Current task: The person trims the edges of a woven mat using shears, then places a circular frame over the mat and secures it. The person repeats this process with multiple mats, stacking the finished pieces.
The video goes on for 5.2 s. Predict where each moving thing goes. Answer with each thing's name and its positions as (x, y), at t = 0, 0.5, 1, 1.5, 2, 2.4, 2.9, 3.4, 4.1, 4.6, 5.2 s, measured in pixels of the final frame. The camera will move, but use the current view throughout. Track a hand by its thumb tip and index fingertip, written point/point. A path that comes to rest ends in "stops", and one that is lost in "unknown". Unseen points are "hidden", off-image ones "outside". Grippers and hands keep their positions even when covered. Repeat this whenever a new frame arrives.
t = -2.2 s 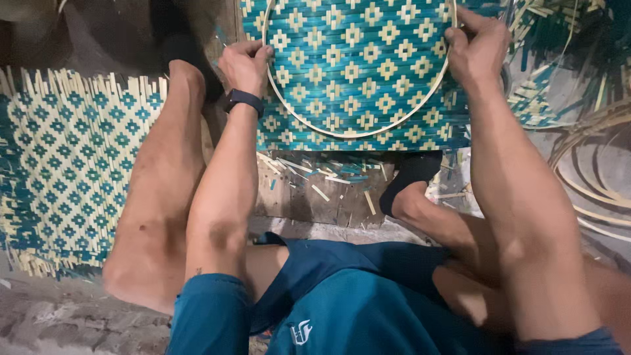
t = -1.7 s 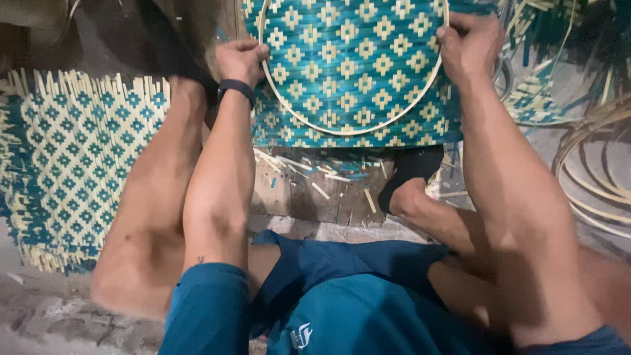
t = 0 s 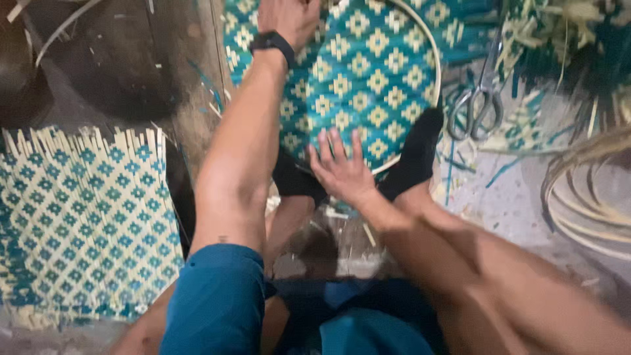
thin bamboo hoop: (355, 84) (362, 84) (366, 76) (364, 84) (355, 87) (349, 83) (358, 86) (327, 65) (351, 76) (376, 62) (371, 85)
teal and cream woven mat: (355, 84) (362, 85) (365, 77) (363, 85) (349, 90) (341, 87) (349, 91) (327, 65) (351, 76) (370, 62) (365, 82)
round wooden mold: hidden hidden hidden hidden hidden hidden hidden hidden hidden (375, 59) (366, 81)
right hand: (316, 168)/(311, 144) outside outside outside/(419, 24) outside (270, 2)/outside (271, 12)/(300, 10) (486, 30)/(503, 11) (435, 69)/(441, 76) (493, 77)/(488, 66) (384, 70)/(373, 10)

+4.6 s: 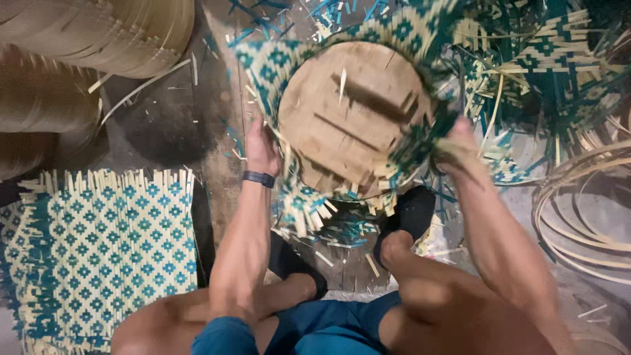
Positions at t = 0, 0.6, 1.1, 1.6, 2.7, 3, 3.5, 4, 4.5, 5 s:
thin bamboo hoop: (355, 120) (353, 137) (356, 135) (351, 134) (345, 129) (347, 133) (346, 134) (348, 139) (350, 141) (350, 148)
teal and cream woven mat: (350, 120) (348, 135) (356, 131) (351, 131) (345, 129) (347, 133) (346, 134) (345, 139) (346, 141) (346, 145)
round wooden mold: (353, 118) (348, 134) (355, 130) (351, 132) (345, 127) (348, 131) (347, 133) (349, 137) (351, 140) (352, 147)
large metal shears: (456, 121) (456, 121) (456, 121) (461, 128) (431, 143) (419, 121) (427, 115) (427, 115) (420, 117) (412, 105)
left hand: (254, 112)/(274, 106) (333, 158)/(303, 139) (332, 150)/(313, 122) (391, 155)/(367, 111) (369, 168)/(376, 125) (365, 172)/(378, 132) (354, 180)/(378, 145) (339, 192)/(373, 163) (337, 195)/(372, 171) (340, 186)/(362, 180)
right hand: (451, 123)/(446, 115) (359, 125)/(344, 86) (382, 132)/(381, 102) (447, 170)/(465, 146) (430, 152)/(446, 152) (426, 136)/(441, 133) (438, 128)/(452, 123) (434, 130)/(450, 117) (427, 129)/(442, 121) (423, 122)/(439, 100)

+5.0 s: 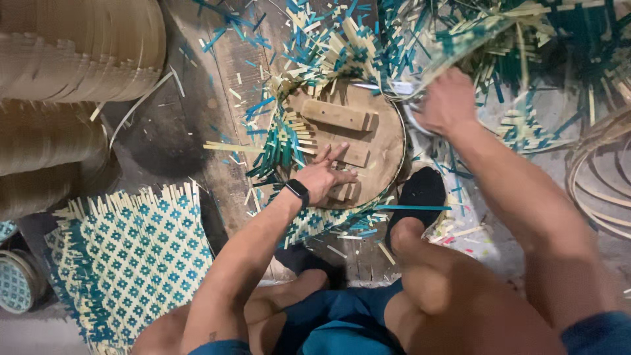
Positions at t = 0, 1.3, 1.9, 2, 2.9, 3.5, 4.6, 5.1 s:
thin bamboo hoop: (340, 144) (339, 147) (336, 150) (337, 149) (331, 149) stops
round wooden mold: (341, 144) (339, 147) (336, 150) (337, 149) (331, 149) stops
large metal shears: (402, 90) (405, 106) (412, 101) (414, 100) (404, 99) (381, 93) (375, 91) (382, 96)
frayed woven mat offcut: hidden hidden hidden hidden hidden hidden (367, 123) (398, 139)
left hand: (332, 186)/(356, 177) (386, 142)/(331, 125) (386, 158)/(339, 128) (386, 164)/(342, 129) (365, 193)/(348, 138) (349, 201)/(351, 148) (324, 116)/(303, 116) (337, 121)/(321, 114)
right hand: (416, 107)/(432, 80) (413, 128)/(436, 114) (424, 120)/(441, 105) (422, 119)/(443, 105) (415, 107)/(428, 91) (398, 107)/(411, 93) (407, 104)/(413, 91) (416, 100)/(418, 86)

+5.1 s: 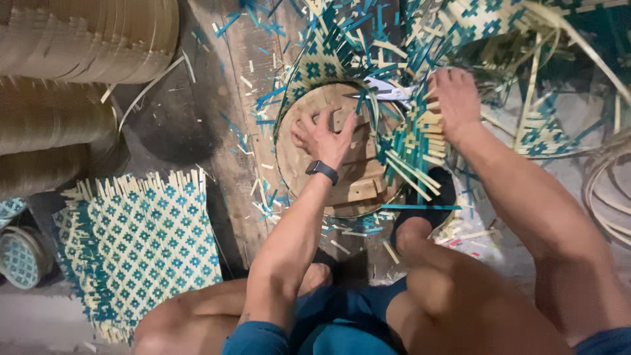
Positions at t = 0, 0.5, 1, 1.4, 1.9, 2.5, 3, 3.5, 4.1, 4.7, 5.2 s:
large metal shears: (399, 94) (409, 100) (392, 94) (390, 92) (406, 96) hidden hidden hidden (458, 109) outside (488, 73)
frayed woven mat offcut: (412, 138) (432, 143) (435, 136) (438, 137) (446, 128) (461, 109) (598, 63) (432, 46) outside stops
left hand: (352, 117)/(336, 109) (376, 127)/(361, 116) (390, 143)/(379, 125) (395, 162)/(388, 136) (396, 178)/(391, 157) (394, 190)/(389, 171) (396, 188)/(393, 169) (398, 168)/(396, 153) (353, 34)/(327, 17) (397, 41)/outside (393, 34)/outside
right hand: (434, 99)/(437, 84) (449, 100)/(450, 94) (446, 91)/(452, 89) (460, 84)/(453, 81) (478, 66)/(465, 61) (470, 79)/(478, 77) (517, 147)/(532, 146) (524, 52)/(539, 49) (462, 127)/(476, 115) outside (481, 80)/(499, 79)

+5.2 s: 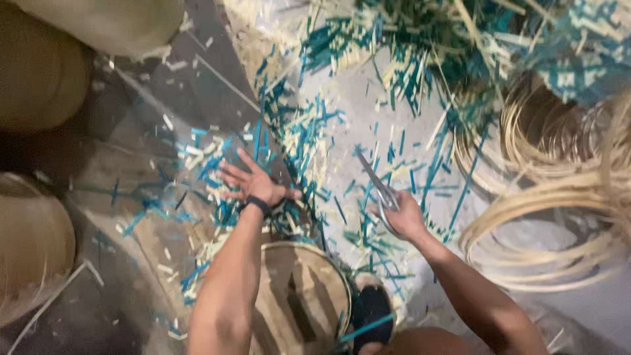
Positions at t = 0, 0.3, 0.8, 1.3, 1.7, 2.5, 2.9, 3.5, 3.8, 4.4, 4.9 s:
thin bamboo hoop: (288, 304) (288, 304) (295, 312) (289, 314) (291, 308) (284, 291) (279, 300) outside (223, 324) (217, 300) (256, 324)
teal and cream woven mat: hidden hidden hidden hidden hidden hidden hidden (267, 306) (231, 295) (219, 292) (265, 287)
round wooden mold: (290, 304) (290, 304) (290, 304) (290, 312) (293, 303) (286, 286) (282, 289) (286, 341) (351, 347) (298, 281) (285, 285)
large metal shears: (385, 192) (407, 207) (403, 217) stops
left hand: (301, 193)/(235, 153) (285, 197)/(273, 186) (303, 241)/(298, 241) (237, 277)/(231, 278) (226, 287)/(220, 286) outside (283, 345)/(279, 341) outside (157, 347)/(156, 320) (101, 325)/(124, 328) (308, 300)/(292, 277)
right hand: (381, 205)/(394, 200) (390, 240)/(398, 223) (338, 259)/(345, 257) (350, 285)/(352, 279) (350, 266)/(350, 258) (350, 291)/(354, 293) (336, 287)/(342, 269) (301, 329)/(295, 301) (399, 328)/(369, 299) (354, 283)/(323, 286) (360, 317)/(364, 320)

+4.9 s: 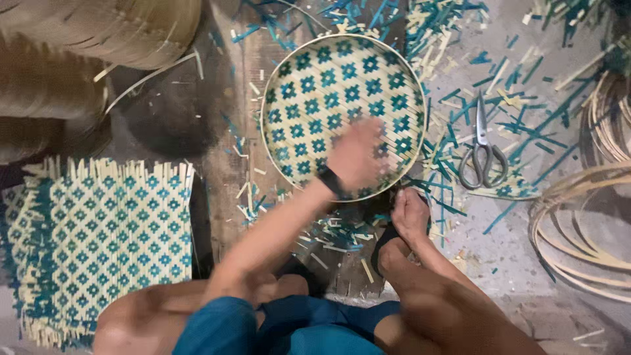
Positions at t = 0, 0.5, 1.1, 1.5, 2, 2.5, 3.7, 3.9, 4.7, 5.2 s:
thin bamboo hoop: (344, 116) (324, 31) outside outside hidden hidden hidden hidden hidden hidden
teal and cream woven mat: (344, 116) (324, 31) outside outside hidden hidden hidden hidden hidden hidden
round wooden mold: (359, 127) (345, 127) (345, 127) (345, 127) (345, 127) (345, 127) (345, 127) (345, 127) hidden hidden
teal and cream woven mat: (110, 242) (110, 242) (110, 242) (110, 242) (110, 242) (107, 261) (48, 179) (153, 124) (348, 109) (345, 113)
left hand: (374, 146)/(371, 120) (265, 120)/(278, 106) (11, 9)/outside (22, 11)/outside (190, 152)/(200, 126) (206, 240)/(164, 232) (8, 271)/(3, 252) (19, 207)/(21, 197) (313, 172)/(305, 178) (284, 136)/(277, 129)
right hand: (402, 193)/(401, 200) (396, 187)/(395, 187) (399, 185)/(398, 187) (400, 183)/(398, 185) (408, 169)/(399, 178) (388, 192)/(383, 202) (403, 179)/(390, 186) (403, 170)/(395, 167) (423, 133)/(426, 126) (424, 140)/(427, 132)

